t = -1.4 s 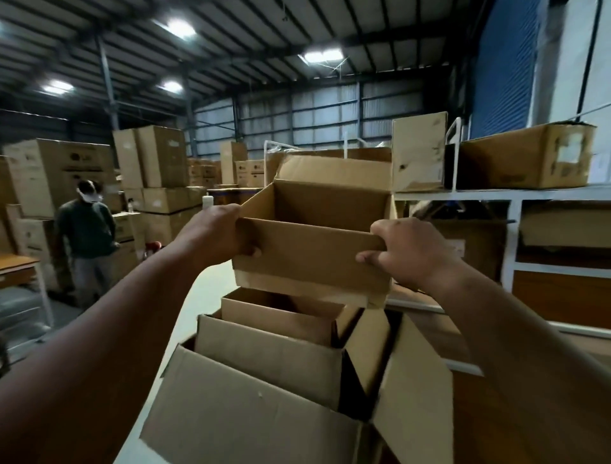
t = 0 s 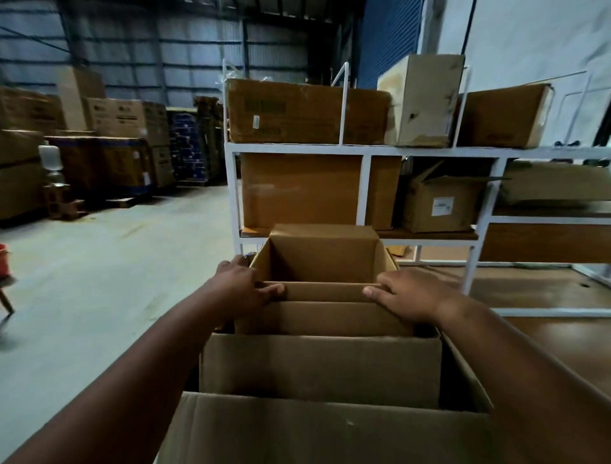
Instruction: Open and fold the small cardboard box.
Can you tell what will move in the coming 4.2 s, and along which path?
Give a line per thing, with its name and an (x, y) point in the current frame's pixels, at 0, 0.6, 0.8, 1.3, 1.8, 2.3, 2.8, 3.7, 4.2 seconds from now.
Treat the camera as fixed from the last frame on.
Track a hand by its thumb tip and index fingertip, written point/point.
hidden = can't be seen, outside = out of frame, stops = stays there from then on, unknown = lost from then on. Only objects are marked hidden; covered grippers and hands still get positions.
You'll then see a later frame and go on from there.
left hand: (283, 287)/(260, 290) (315, 303)/(291, 306) (326, 316)/(313, 312) (325, 320)/(308, 323) (355, 447)/(329, 415) (278, 442)/(253, 414) (308, 429)/(288, 403) (332, 311)/(327, 301) (356, 310)/(347, 273)
right hand: (363, 287)/(376, 296) (352, 314)/(357, 287) (343, 317)/(349, 308) (344, 320)/(356, 317) (362, 440)/(379, 411) (411, 436)/(436, 418) (450, 418)/(463, 408) (387, 309)/(394, 290) (389, 311)/(396, 273)

